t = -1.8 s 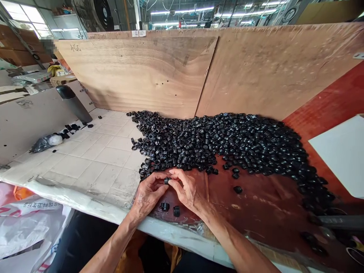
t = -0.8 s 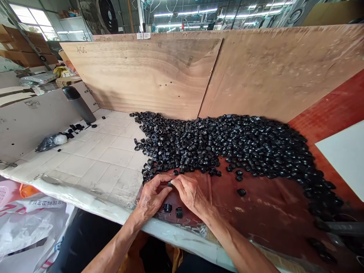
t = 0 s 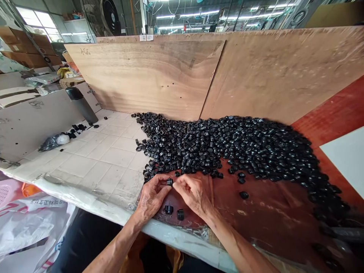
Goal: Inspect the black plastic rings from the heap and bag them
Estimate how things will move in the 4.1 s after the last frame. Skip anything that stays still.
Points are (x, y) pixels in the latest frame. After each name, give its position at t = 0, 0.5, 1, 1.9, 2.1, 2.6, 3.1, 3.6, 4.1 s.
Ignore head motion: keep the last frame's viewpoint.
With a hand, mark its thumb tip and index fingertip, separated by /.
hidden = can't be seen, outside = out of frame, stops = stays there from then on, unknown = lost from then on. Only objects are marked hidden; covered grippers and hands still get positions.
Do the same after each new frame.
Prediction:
black plastic ring: (169, 182) (171, 186) (182, 208) (182, 208) (182, 208) (182, 208) (182, 208) (182, 208) hidden
black plastic ring: hidden hidden (159, 178) (167, 180) (168, 181) (170, 182) (171, 183) (171, 183) (170, 186)
left hand: (171, 186)/(171, 180) (171, 190)/(174, 184) (161, 182)/(159, 177) (170, 184)/(168, 178) (170, 186)/(169, 180) (172, 186)/(171, 181) (173, 187)/(173, 182) (174, 188)/(173, 182) (171, 191)/(172, 185)
right hand: (175, 182)/(178, 192) (175, 186)/(174, 189) (177, 184)/(173, 179) (175, 184)/(168, 178) (174, 185)/(172, 181) (173, 184)/(173, 182) (173, 183)/(172, 184) (176, 183)/(172, 178) (173, 180)/(174, 191)

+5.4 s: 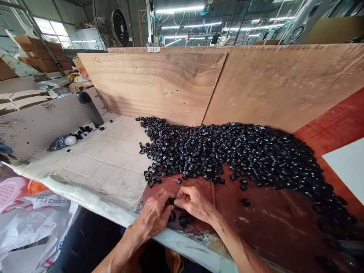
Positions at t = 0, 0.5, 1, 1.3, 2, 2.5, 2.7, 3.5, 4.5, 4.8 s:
black plastic ring: (171, 201) (176, 223) stops
black plastic ring: hidden (156, 188) (168, 191) (170, 189) (172, 189) (171, 187) (170, 188) (171, 193) (177, 210) (177, 210)
left hand: (173, 207)/(177, 202) (156, 189)/(158, 187) (168, 196)/(168, 188) (169, 195)/(170, 188) (171, 192)/(172, 187) (169, 191)/(170, 185) (168, 191)/(169, 186) (173, 197)/(173, 195) (169, 189)/(167, 182) (171, 190)/(166, 182)
right hand: (176, 199)/(179, 203) (178, 188)/(174, 186) (173, 191)/(169, 190) (174, 190)/(171, 188) (172, 192)/(171, 185) (174, 189)/(172, 193) (173, 191)/(178, 201) (176, 190)/(181, 200) (178, 187)/(173, 184) (179, 187)/(174, 182)

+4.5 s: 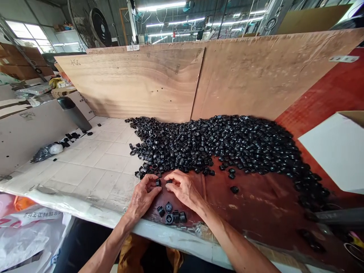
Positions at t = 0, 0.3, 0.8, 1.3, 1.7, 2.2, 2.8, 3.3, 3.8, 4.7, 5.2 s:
black plastic insert: hidden hidden hidden hidden hidden hidden hidden hidden hidden (163, 198) (163, 189)
left hand: (161, 187)/(158, 180) (161, 188)/(157, 181) (158, 186)/(154, 184) (161, 189)/(157, 181) (163, 190)/(161, 185) (164, 190)/(162, 186) (164, 190)/(162, 184) (164, 190)/(163, 185) (163, 189)/(161, 184) (158, 176)/(153, 176) (160, 175)/(156, 173)
right hand: (169, 184)/(164, 182) (169, 184)/(164, 179) (168, 184)/(164, 181) (164, 187)/(162, 184) (164, 185)/(163, 183) (165, 187)/(163, 186) (164, 182)/(164, 183) (166, 187)/(163, 183) (165, 184)/(171, 196) (159, 205)/(158, 201) (161, 192)/(156, 190)

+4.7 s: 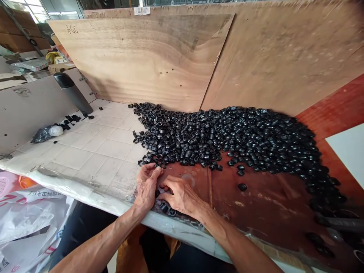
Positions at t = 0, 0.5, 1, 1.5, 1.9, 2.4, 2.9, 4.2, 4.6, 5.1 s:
black plastic ring: (158, 166) (163, 163) (168, 166) (174, 170) (175, 170) (174, 171) (173, 169) hidden hidden hidden
black plastic insert: (166, 189) (167, 180) (174, 169) hidden hidden hidden hidden hidden hidden hidden
left hand: (162, 167)/(156, 166) (165, 166)/(160, 163) (169, 169)/(164, 165) (175, 175)/(172, 168) (177, 176)/(173, 170) (177, 175)/(174, 169) (175, 174)/(171, 168) (166, 172)/(166, 169) (164, 174)/(165, 171) (169, 173)/(167, 168)
right hand: (161, 196)/(161, 192) (164, 183)/(159, 182) (176, 173)/(171, 168) (178, 172)/(174, 169) (178, 171)/(174, 167) (178, 171)/(177, 172) (178, 172)/(181, 181) (181, 170)/(179, 161) (180, 174)/(175, 171) (174, 171)/(171, 164)

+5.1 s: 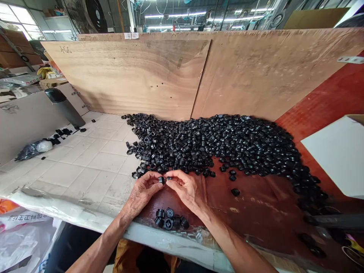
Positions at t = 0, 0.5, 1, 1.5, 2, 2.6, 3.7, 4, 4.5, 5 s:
black plastic ring: (162, 180) (164, 182) (166, 181) (164, 181) (164, 182) (162, 201) hidden hidden hidden hidden
black plastic ring: hidden hidden hidden hidden hidden hidden hidden (150, 186) (156, 186) (160, 185)
black plastic insert: hidden hidden hidden hidden hidden hidden (167, 191) (170, 185) (166, 186) (166, 184)
left hand: (164, 184)/(162, 179) (165, 186)/(163, 181) (165, 186)/(165, 181) (164, 184)/(164, 180) (164, 185)/(165, 181) (145, 179)/(137, 181) (152, 181)/(155, 183) (152, 190)/(156, 182) (158, 192)/(162, 184) (159, 191)/(159, 182)
right hand: (168, 182)/(165, 175) (166, 181)/(163, 182) (168, 183)/(165, 179) (168, 183)/(171, 194) (167, 186)/(166, 186) (183, 173)/(182, 165) (168, 192)/(162, 194) (171, 187)/(168, 187) (169, 188)/(167, 187) (167, 187)/(164, 184)

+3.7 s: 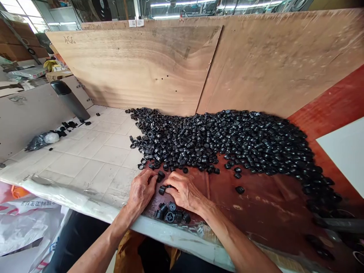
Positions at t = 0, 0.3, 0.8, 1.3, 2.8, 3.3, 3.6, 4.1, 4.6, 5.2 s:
black plastic ring: hidden (152, 180) (158, 180) (162, 179) (164, 176) (165, 181) (169, 191) stops
black plastic insert: (169, 186) (172, 180) (169, 180) (168, 179) hidden hidden hidden hidden hidden hidden
black plastic insert: hidden hidden hidden hidden hidden hidden (185, 171) (174, 175) (170, 177) hidden
left hand: (154, 175)/(157, 177) (155, 183)/(158, 176) (160, 186)/(164, 179) (162, 185)/(162, 177) (163, 182)/(163, 177) (163, 186)/(166, 182) (164, 181)/(161, 180) (166, 179)/(164, 173) (163, 177)/(160, 172) (167, 180)/(166, 173)
right hand: (170, 186)/(164, 188) (173, 182)/(170, 181) (171, 182)/(169, 182) (169, 181)/(167, 178) (168, 180)/(175, 191) (169, 183)/(167, 185) (182, 173)/(184, 172) (174, 177)/(170, 173) (170, 180)/(168, 177) (171, 178)/(168, 177)

